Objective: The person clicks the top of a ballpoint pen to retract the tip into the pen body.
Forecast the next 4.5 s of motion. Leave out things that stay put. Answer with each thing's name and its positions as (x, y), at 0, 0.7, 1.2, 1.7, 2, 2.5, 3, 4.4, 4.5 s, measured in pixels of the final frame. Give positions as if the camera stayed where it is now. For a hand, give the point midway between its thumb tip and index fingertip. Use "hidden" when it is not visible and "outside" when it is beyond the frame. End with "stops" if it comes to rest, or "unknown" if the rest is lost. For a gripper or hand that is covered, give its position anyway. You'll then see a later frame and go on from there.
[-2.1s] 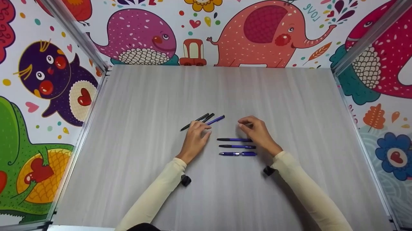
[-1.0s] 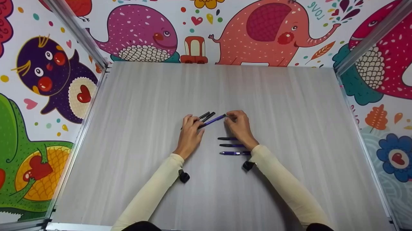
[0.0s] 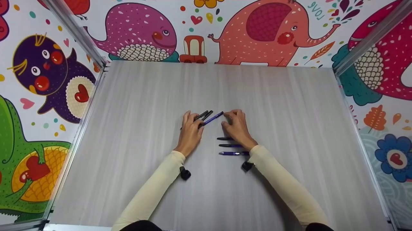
blue ballpoint pen with black grip: (211, 119) (213, 120) (214, 120) (230, 119) (237, 120) (244, 119) (245, 121) stops
left hand: (204, 128) (204, 128) (206, 128) (220, 127) (228, 129) (237, 131) (241, 134) stops
right hand: (223, 121) (224, 122) (226, 122) (242, 118) (250, 117) (255, 112) (251, 111) (246, 115) (246, 115)

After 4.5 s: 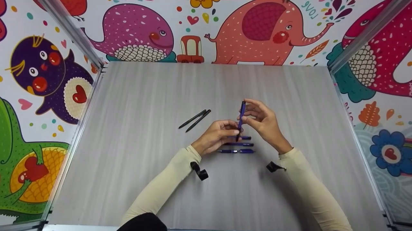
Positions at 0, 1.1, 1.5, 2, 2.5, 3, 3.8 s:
left hand: (238, 133) (239, 135) (237, 134) (230, 130) (225, 126) stops
right hand: (243, 113) (242, 116) (243, 114) (251, 117) (250, 121) (247, 125) (250, 128)

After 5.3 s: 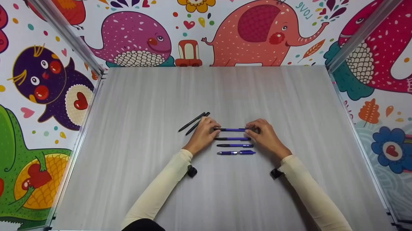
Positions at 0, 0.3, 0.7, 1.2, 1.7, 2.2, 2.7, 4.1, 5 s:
black ballpoint pen: (197, 124) (197, 124) (197, 124) (197, 124) (197, 124) (193, 117) (191, 117) (224, 114) (234, 113)
left hand: (220, 132) (216, 130) (208, 128) (197, 130) (192, 132) (192, 132) (193, 132) (216, 124) (227, 123)
right hand: (245, 132) (242, 126) (232, 121) (220, 118) (209, 117) (208, 117) (207, 118) (235, 115) (244, 111)

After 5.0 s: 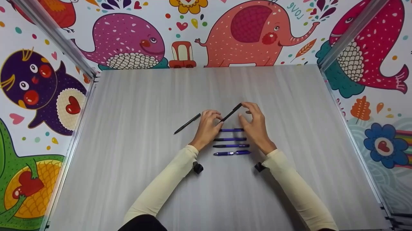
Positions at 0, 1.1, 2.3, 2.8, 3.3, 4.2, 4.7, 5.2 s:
black ballpoint pen: (229, 114) (232, 120) (229, 122) (231, 124) (231, 120) (229, 118) (229, 120) (228, 122)
left hand: (223, 124) (233, 133) (229, 134) (230, 135) (230, 132) (220, 124) stops
right hand: (240, 111) (230, 110) (229, 113) (230, 115) (233, 111) (245, 117) (244, 122) (243, 126)

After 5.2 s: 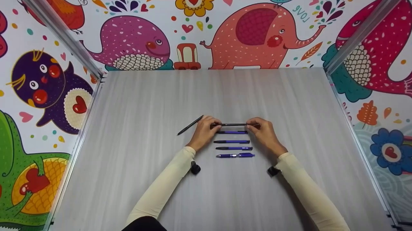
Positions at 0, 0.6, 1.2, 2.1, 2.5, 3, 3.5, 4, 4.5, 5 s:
left hand: (221, 128) (221, 128) (220, 129) (219, 127) (219, 127) (219, 127) (219, 127) (216, 126) (204, 126) (191, 130)
right hand: (247, 128) (245, 128) (245, 129) (245, 127) (245, 127) (245, 127) (245, 126) (244, 122) (228, 119) (215, 120)

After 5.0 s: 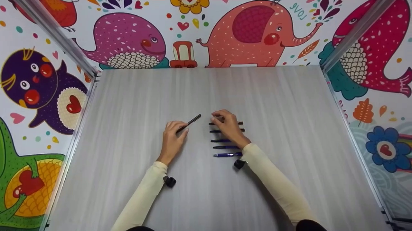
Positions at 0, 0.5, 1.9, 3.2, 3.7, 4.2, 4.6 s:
black ballpoint pen: (189, 124) (187, 125) (191, 121) (226, 116) (228, 116) (228, 119) (229, 123)
left hand: (188, 130) (182, 133) (187, 129) (220, 122) (225, 123) (229, 127) (232, 130)
right hand: (212, 120) (203, 120) (204, 120) (239, 115) (238, 110) (233, 109) (230, 111)

